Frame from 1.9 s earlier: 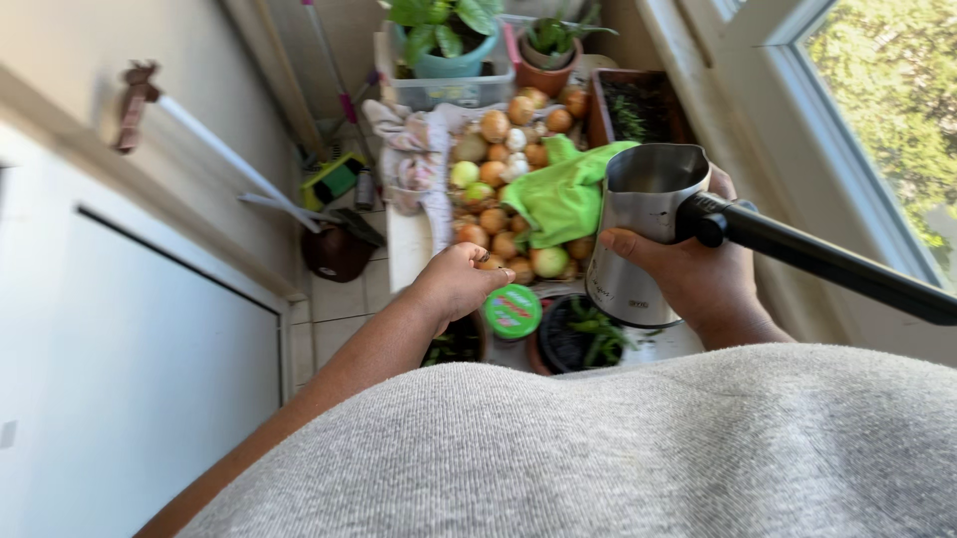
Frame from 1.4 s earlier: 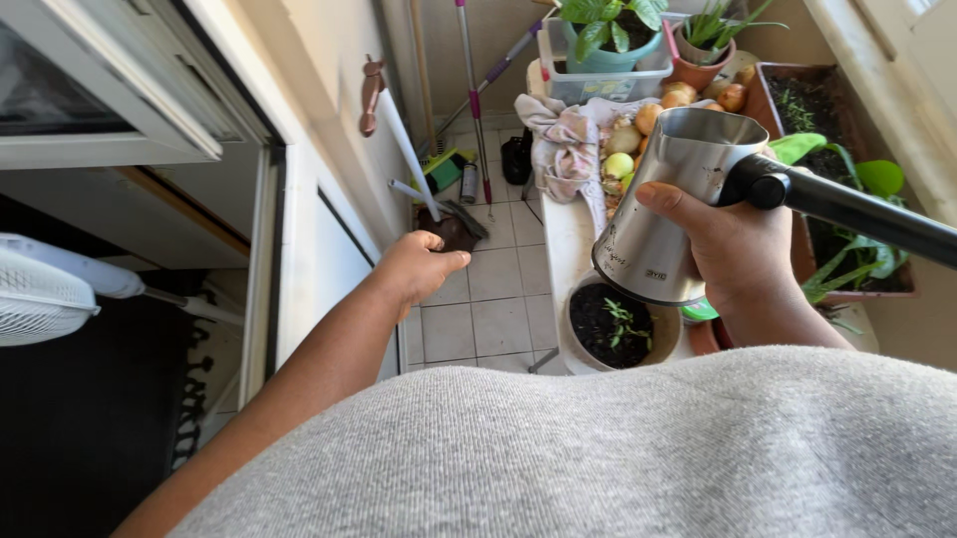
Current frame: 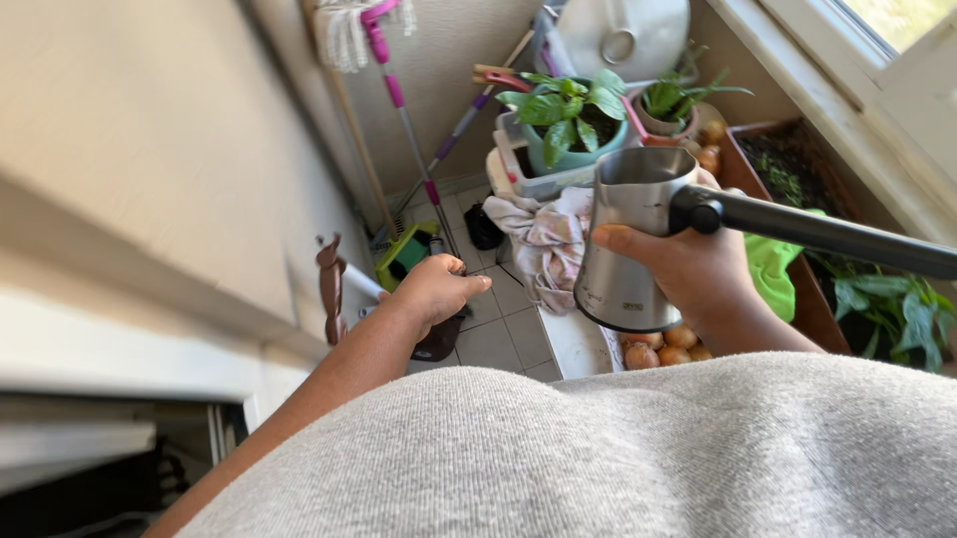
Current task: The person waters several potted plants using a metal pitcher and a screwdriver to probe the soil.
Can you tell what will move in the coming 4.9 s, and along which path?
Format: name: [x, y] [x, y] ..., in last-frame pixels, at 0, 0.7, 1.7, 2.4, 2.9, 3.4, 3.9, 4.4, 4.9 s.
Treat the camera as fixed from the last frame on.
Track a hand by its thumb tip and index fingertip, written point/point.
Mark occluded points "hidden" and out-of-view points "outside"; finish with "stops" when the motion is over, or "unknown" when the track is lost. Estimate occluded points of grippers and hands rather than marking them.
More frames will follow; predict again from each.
steel pitcher with black handle: [637, 236] [630, 203] [715, 183] [619, 64] [590, 55] [599, 75] [591, 83] [586, 87] [584, 80]
left hand: [491, 282]/[461, 271] [460, 196]/[437, 189] [508, 168]/[494, 170] [548, 133]/[541, 129] [554, 101]/[554, 89] [559, 86]/[563, 73] [547, 109]/[571, 101] [536, 104]/[565, 95] [523, 107]/[547, 102]
right hand: [601, 237]/[636, 188] [594, 182]/[663, 153] [678, 162]/[749, 135] [587, 59]/[635, 25] [560, 57]/[624, 22] [563, 90]/[628, 45] [556, 102]/[613, 55] stops

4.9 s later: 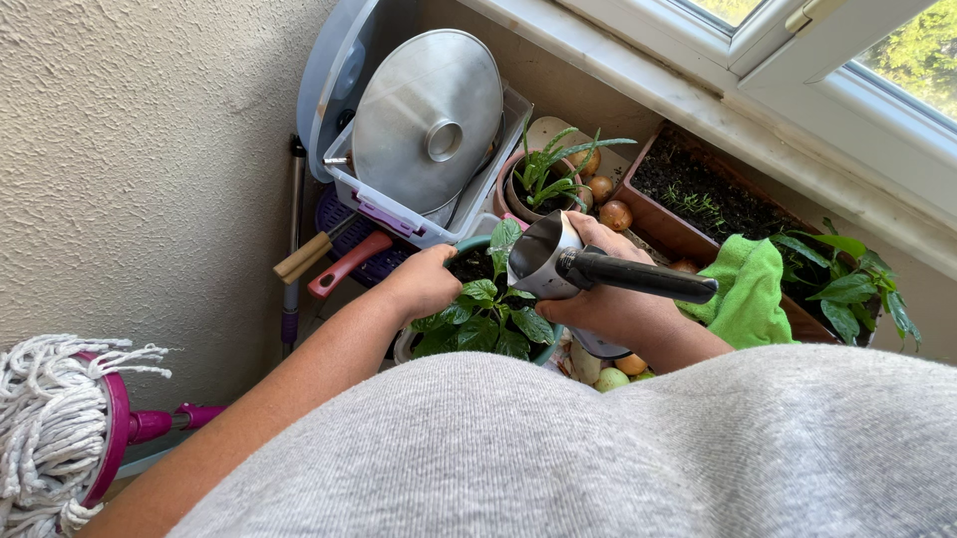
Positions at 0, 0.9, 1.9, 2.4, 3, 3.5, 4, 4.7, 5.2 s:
steel pitcher with black handle: [553, 269] [599, 281] [644, 315] [590, 340] [568, 343] [578, 359] [598, 384] [607, 384] [596, 379]
left hand: [447, 291]/[457, 256] [460, 279]/[479, 265] [454, 275]/[480, 256] [448, 268]/[467, 242] [448, 276]/[458, 241] [485, 281]/[488, 213] [586, 390]/[610, 315] [583, 374]/[601, 315] [568, 368]/[593, 312]
right hand: [538, 316]/[559, 219] [572, 324]/[611, 226] [614, 314]/[648, 271] [566, 359]/[607, 298] [548, 380]/[595, 309] [567, 399]/[595, 332] [612, 454]/[613, 412] [764, 381]/[760, 389] [768, 362]/[751, 387]

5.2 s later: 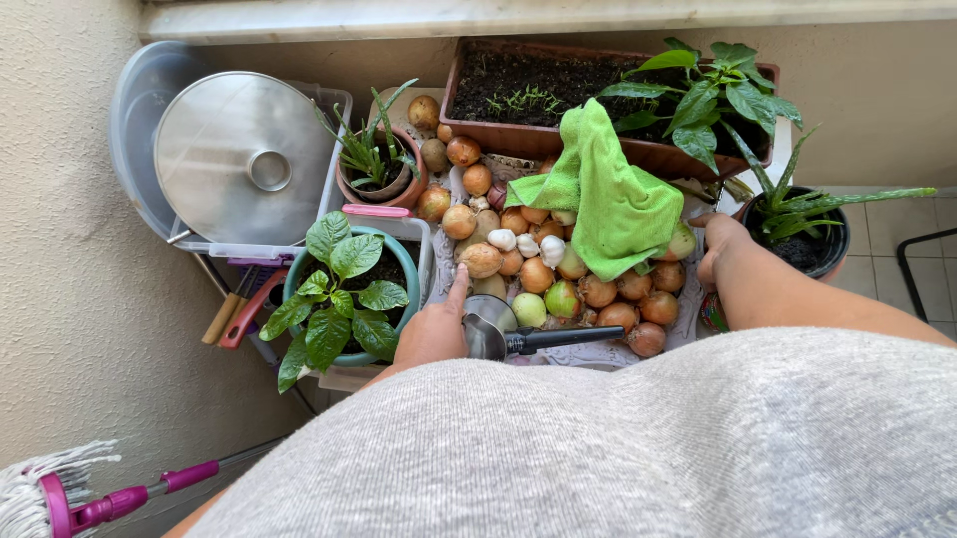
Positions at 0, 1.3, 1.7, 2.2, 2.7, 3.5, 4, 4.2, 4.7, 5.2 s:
red and black screwdriver: hidden hidden hidden hidden hidden [723, 198] outside outside [912, 230] [894, 88]
left hand: [454, 331]/[457, 266] [454, 328]/[458, 269] [452, 330]/[457, 270] [451, 331]/[458, 270] [456, 330]/[462, 272] [460, 330]/[468, 269] [469, 332]/[470, 267] [487, 340]/[469, 265] [438, 300]/[404, 241] [317, 298]/[302, 270]
right hand: [692, 216]/[698, 247] [691, 219]/[684, 240] [703, 202]/[707, 243] [714, 198]/[694, 223] [716, 201]/[702, 216] [708, 218]/[718, 220] [938, 248]/[946, 266] outside [892, 239]/[868, 224] [859, 104]/[859, 104]

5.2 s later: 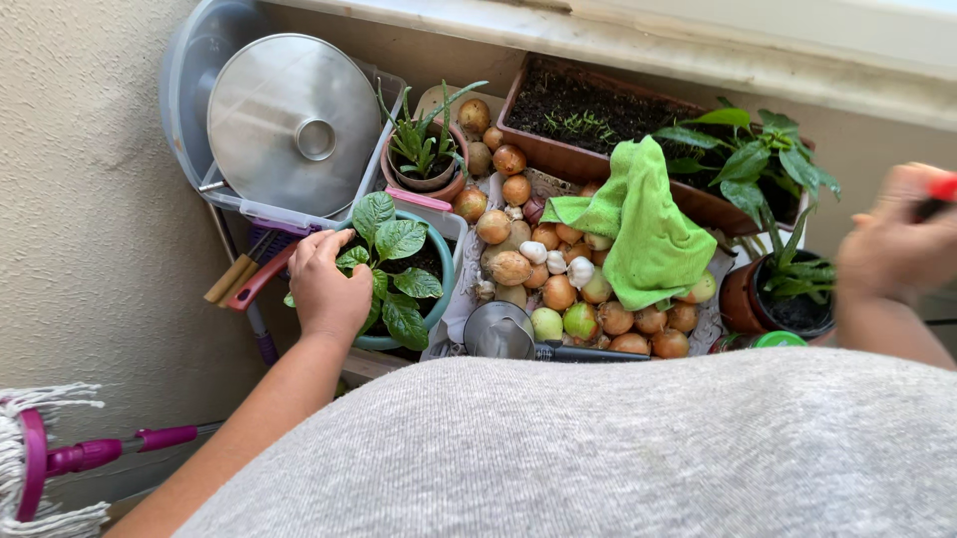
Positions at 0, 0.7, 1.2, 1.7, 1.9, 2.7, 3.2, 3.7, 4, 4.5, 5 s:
red and black screwdriver: [935, 194] [468, 189] [389, 95] [361, 179] [351, 169] [349, 188] [355, 176] [373, 176] [380, 182] [403, 176] [417, 183]
left hand: [358, 267]/[349, 237] [380, 277]/[354, 227] [382, 277]/[362, 225] [374, 278]/[376, 251] [376, 280]/[376, 247] [380, 287]/[379, 256] [376, 288]/[374, 258] [385, 286]/[381, 251] [394, 295]/[393, 250] [387, 287]/[385, 248] [383, 279]/[387, 255]
right hand: [902, 201]/[899, 201] [482, 184]/[487, 175] [376, 53]/[400, 51] [343, 148]/[361, 119] [332, 140]/[350, 109] [323, 159]/[342, 134] [334, 154]/[347, 123] [351, 143]/[369, 119] [359, 147]/[375, 124] [377, 144]/[396, 123] [398, 143]/[417, 124]

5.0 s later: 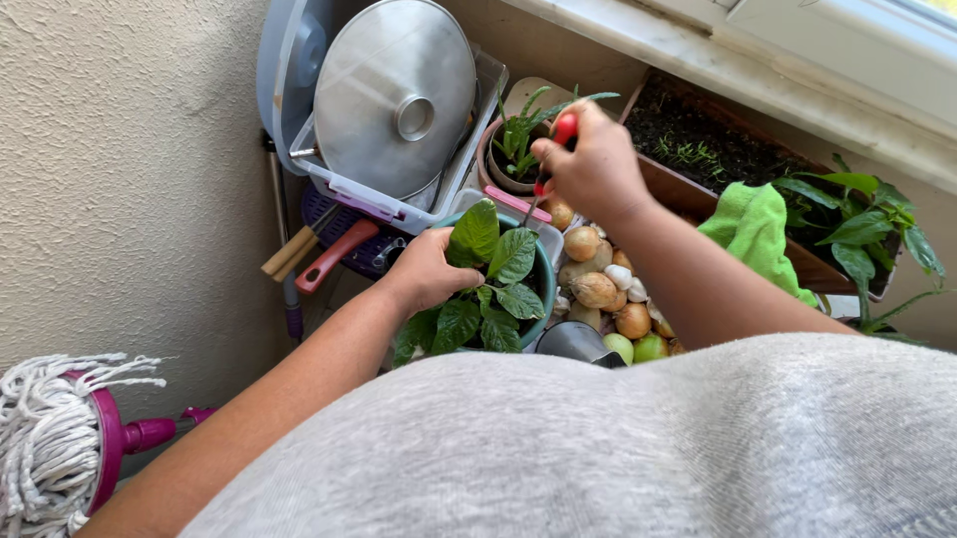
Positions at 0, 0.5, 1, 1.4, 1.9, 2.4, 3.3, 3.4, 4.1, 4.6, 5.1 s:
red and black screwdriver: [541, 188] [521, 177] [539, 185] [556, 193] [553, 209] [559, 223] [576, 235] [560, 246] [559, 249] [566, 236] [585, 250]
left hand: [479, 280]/[484, 255] [469, 279]/[477, 256] [476, 275]/[481, 255] [491, 290]/[493, 237] [479, 274]/[486, 242] [523, 314]/[517, 195] [504, 279]/[488, 185] [497, 274]/[465, 184] [488, 274]/[463, 186] [498, 281]/[475, 191] [450, 283]/[427, 187]
right hand: [534, 144]/[557, 128] [519, 151]/[538, 134] [539, 152]/[560, 130] [559, 159]/[582, 146] [546, 183]/[571, 163] [550, 199]/[564, 203] [585, 206]/[587, 208] [566, 219]/[566, 222] [562, 223]/[564, 225] [575, 202]/[571, 213] [595, 217]/[588, 229]

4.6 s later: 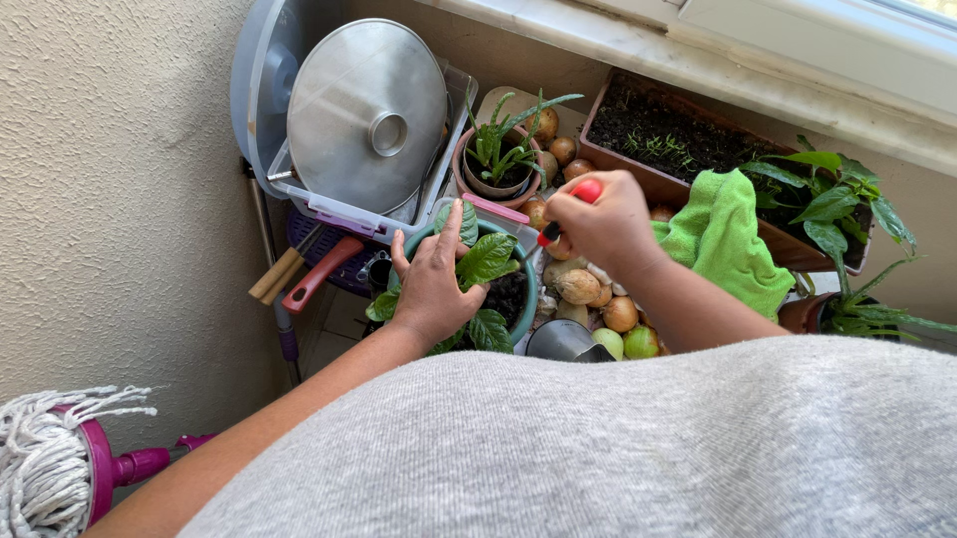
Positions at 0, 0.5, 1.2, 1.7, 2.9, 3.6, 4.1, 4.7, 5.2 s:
red and black screwdriver: [544, 238] [566, 250] [560, 265] [553, 273] [506, 318] [525, 310] [532, 306] [569, 268] [586, 269]
left hand: [485, 288]/[452, 202] [437, 295]/[404, 202] [459, 334]/[467, 312] [466, 309]/[460, 303] [449, 280]/[443, 264] [453, 283]/[444, 272] [462, 300]/[439, 265] [447, 308]/[438, 244] [517, 328]/[523, 309]
right hand: [550, 203]/[547, 214] [571, 216]/[566, 228] [574, 233]/[568, 245] [556, 246]/[552, 253] [512, 308]/[513, 303] [533, 306]/[531, 300] [530, 284]/[538, 289] [580, 224]/[585, 241] [601, 220]/[607, 244]

